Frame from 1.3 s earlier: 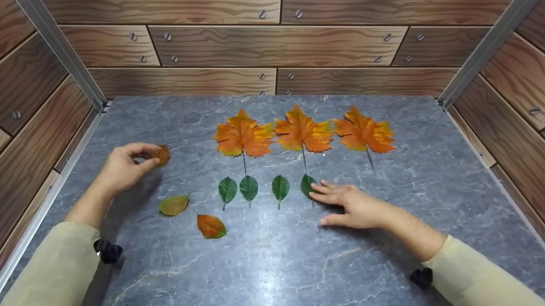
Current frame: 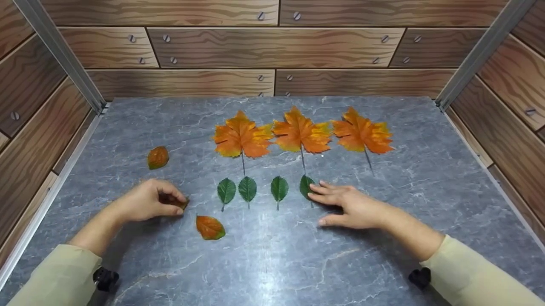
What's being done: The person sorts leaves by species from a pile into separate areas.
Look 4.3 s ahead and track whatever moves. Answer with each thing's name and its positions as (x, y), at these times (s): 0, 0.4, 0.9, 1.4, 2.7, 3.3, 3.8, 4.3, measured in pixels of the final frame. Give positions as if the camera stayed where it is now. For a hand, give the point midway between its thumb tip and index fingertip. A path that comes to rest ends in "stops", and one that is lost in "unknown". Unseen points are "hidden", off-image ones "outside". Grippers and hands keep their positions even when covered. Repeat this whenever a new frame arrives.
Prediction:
small orange leaf with olive-green underside: (175, 204) (175, 205) (176, 205) (179, 201) (175, 152) (176, 152) (177, 156) (177, 157)
left hand: (196, 210) (198, 213) (198, 213) (196, 206) (186, 154) (189, 153) (190, 156) (188, 158)

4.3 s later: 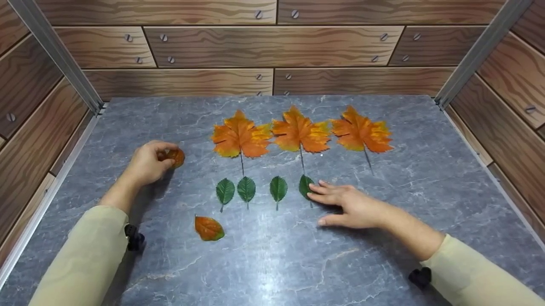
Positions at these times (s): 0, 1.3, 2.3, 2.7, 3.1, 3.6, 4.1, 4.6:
small orange leaf with green edge: (209, 229) (209, 229) (209, 229) (211, 229) (214, 226) (216, 225) (213, 221) (203, 206)
left hand: (187, 158) (214, 198) (213, 224) (216, 223) (221, 220) (225, 221) (225, 216) (219, 203)

